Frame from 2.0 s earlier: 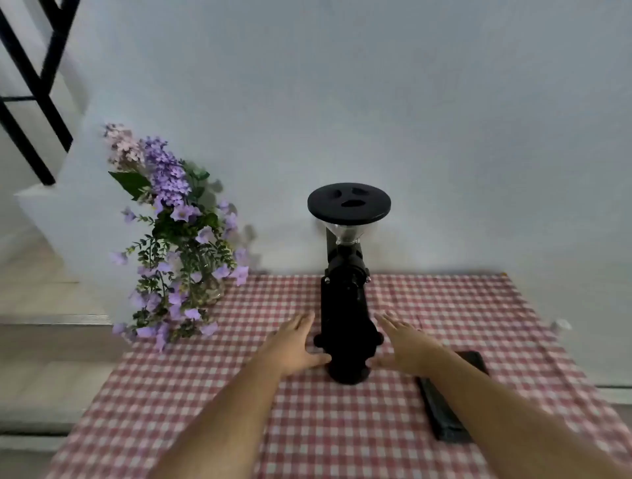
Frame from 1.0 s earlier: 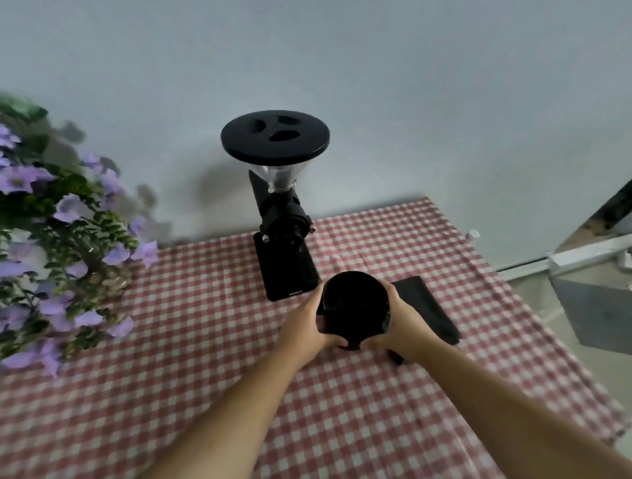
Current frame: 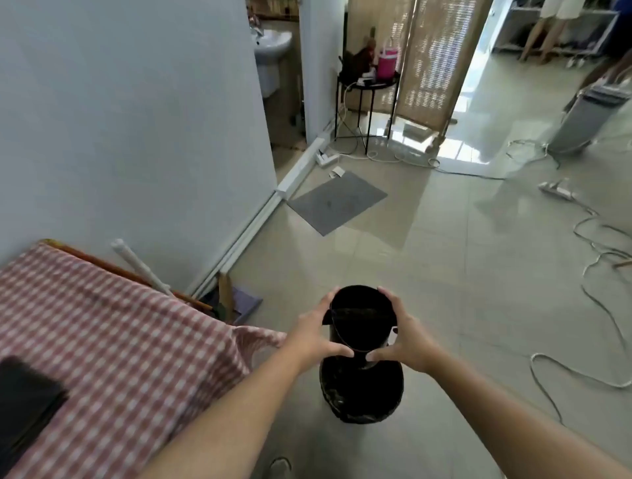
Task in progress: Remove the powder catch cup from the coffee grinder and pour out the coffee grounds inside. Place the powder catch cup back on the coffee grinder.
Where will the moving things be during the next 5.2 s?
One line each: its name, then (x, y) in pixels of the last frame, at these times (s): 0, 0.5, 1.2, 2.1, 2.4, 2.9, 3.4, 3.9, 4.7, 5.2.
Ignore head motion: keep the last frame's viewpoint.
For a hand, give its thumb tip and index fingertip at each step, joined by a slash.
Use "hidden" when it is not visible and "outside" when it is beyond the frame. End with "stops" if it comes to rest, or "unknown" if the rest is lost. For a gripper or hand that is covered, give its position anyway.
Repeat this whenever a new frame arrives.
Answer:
black powder catch cup: (360, 322) (372, 371) (365, 377) (367, 372) (368, 364) (367, 321) (153, 317) outside outside outside
left hand: (354, 355)/(342, 284) (369, 372)/(359, 345) (361, 351)/(352, 368) (361, 346)/(357, 369) (363, 345)/(354, 346) (356, 342)/(344, 295) (172, 347)/(118, 286) outside outside outside
right hand: (363, 359)/(373, 285) (374, 380)/(387, 352) (374, 353)/(375, 370) (374, 347)/(372, 367) (375, 353)/(383, 352) (375, 349)/(385, 300) (192, 344)/(173, 254) outside outside outside

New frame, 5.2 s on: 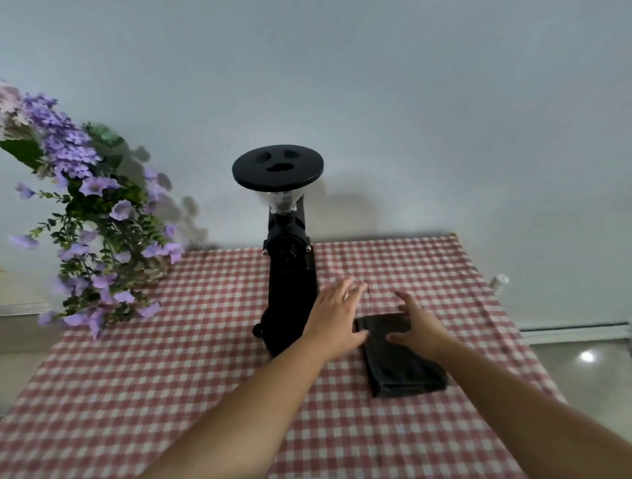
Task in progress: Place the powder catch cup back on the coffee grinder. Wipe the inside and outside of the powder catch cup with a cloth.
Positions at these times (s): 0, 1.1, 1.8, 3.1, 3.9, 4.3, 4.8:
black powder catch cup: (284, 327) (284, 327) (284, 327) (297, 348) (295, 345) (300, 348) (305, 347)
dark cleaning cloth: (400, 357) (400, 327) (344, 306) (316, 330) (315, 337) (318, 341) (323, 345)
left hand: (368, 327)/(363, 278) (391, 302)/(388, 299) (331, 282)/(328, 282) (297, 375)/(300, 299) (299, 370)/(295, 300) (305, 369)/(297, 310) (310, 374)/(308, 298)
right hand: (385, 337)/(395, 290) (421, 313)/(419, 310) (344, 310)/(335, 280) (301, 356)/(287, 328) (298, 355)/(284, 337) (316, 339)/(299, 319) (315, 359)/(292, 342)

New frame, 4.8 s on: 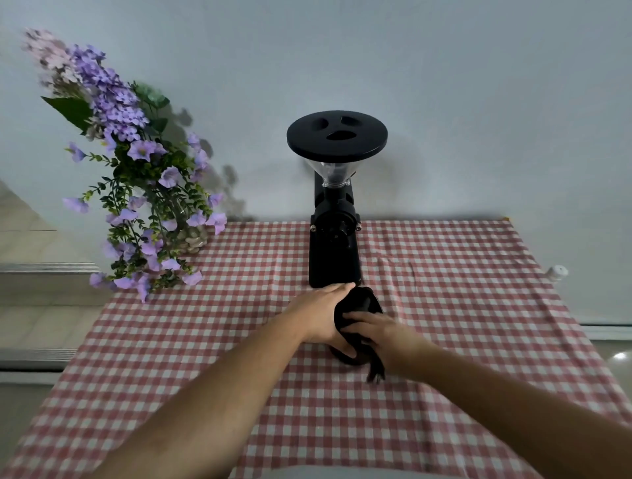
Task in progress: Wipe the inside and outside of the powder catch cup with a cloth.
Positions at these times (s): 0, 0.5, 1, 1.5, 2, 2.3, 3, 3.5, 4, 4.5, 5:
dark cleaning cloth: (365, 327) (371, 329) (382, 328) (385, 327) (365, 322) (362, 320) (372, 328) (368, 322) (373, 323) (357, 316) (362, 321)
right hand: (362, 341)/(338, 323) (376, 331)/(350, 311) (393, 327)/(366, 312) (380, 296)/(360, 298) (377, 320)/(345, 306) (365, 334)/(339, 320) (392, 346)/(365, 340) (382, 342)/(363, 312) (393, 342)/(372, 317) (356, 332)/(335, 317) (367, 337)/(340, 322)

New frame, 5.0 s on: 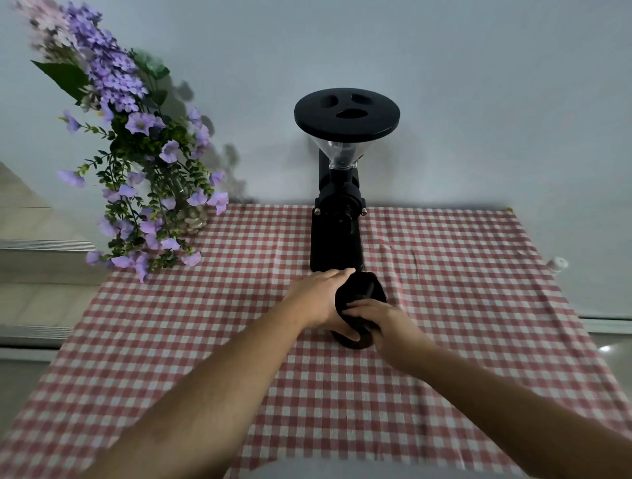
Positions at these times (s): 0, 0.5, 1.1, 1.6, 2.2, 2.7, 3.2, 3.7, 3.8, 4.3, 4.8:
dark cleaning cloth: (364, 306) (384, 269) (379, 315) (366, 299) (414, 287) (405, 314) (399, 326) (399, 319) (411, 323) (420, 312) (413, 301)
left hand: (359, 339)/(351, 264) (357, 337)/(353, 266) (351, 338)/(358, 264) (350, 336)/(357, 265) (365, 344)/(357, 260) (367, 345)/(353, 261) (365, 342)/(364, 262) (361, 340)/(366, 263) (362, 342)/(366, 264) (371, 340)/(364, 263) (368, 339)/(373, 265)
right hand: (369, 321)/(342, 306) (395, 272)/(373, 255) (385, 334)/(360, 313) (349, 311)/(339, 295) (426, 280)/(406, 262) (413, 299)/(397, 288) (416, 319)/(395, 297) (408, 312)/(388, 301) (420, 311)/(398, 304) (427, 290)/(410, 279) (420, 289)/(408, 272)

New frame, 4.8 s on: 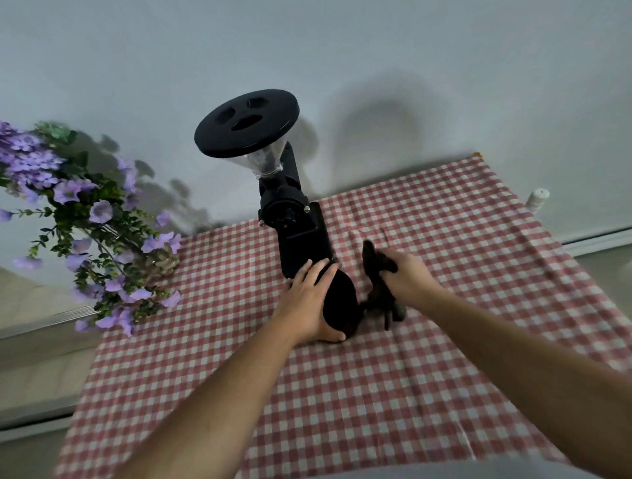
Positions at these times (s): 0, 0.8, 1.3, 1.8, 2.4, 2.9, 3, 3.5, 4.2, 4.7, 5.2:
black powder catch cup: (339, 304) (334, 301) (332, 303) (329, 303) (329, 300) (330, 309) (326, 309) (329, 310) (325, 312) stops
dark cleaning cloth: (381, 284) (361, 297) (360, 309) (360, 308) (352, 291) (350, 293) (349, 294) (352, 297) (351, 325) (341, 308) (351, 320)
left hand: (347, 335)/(334, 259) (353, 330)/(318, 260) (340, 338)/(322, 255) (343, 333)/(324, 257) (351, 327)/(319, 255) (346, 345)/(320, 263) (338, 349)/(319, 265) (346, 341)/(318, 271) stops
right hand: (384, 270)/(369, 256) (357, 273)/(348, 264) (362, 298)/(349, 285) (359, 314)/(348, 287) (350, 277)/(343, 263) (354, 294)/(335, 280) (353, 299)/(332, 283) (344, 290)/(326, 285) (338, 309)/(334, 309) (342, 321)/(345, 319) (338, 312)/(333, 305)

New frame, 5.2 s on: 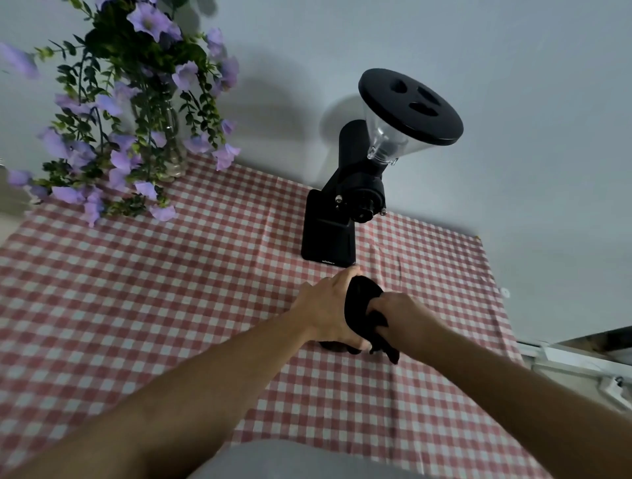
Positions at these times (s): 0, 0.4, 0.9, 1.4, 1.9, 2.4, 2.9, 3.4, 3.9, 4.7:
black powder catch cup: (355, 313) (355, 312) (356, 313) (357, 313) (358, 313) (362, 314) (363, 313) (355, 314) (350, 316) (341, 312)
dark cleaning cloth: (380, 332) (378, 323) (389, 345) (388, 357) (390, 335) (380, 338) (390, 319) (388, 312) (396, 298) (362, 339)
left hand: (371, 348)/(360, 267) (371, 347)/(360, 269) (373, 349)/(360, 268) (374, 347)/(360, 267) (369, 347)/(363, 267) (374, 350)/(365, 266) (388, 334)/(380, 278) (366, 342)/(356, 272) (364, 336)/(349, 271) (361, 332)/(320, 268)
right hand: (372, 319)/(364, 310) (379, 314)/(367, 311) (383, 322)/(369, 322) (373, 328)/(361, 320) (395, 335)/(383, 321) (387, 330)/(375, 314) (403, 303)/(390, 292) (400, 304)/(390, 293) (411, 286)/(400, 272) (365, 347)/(356, 318)

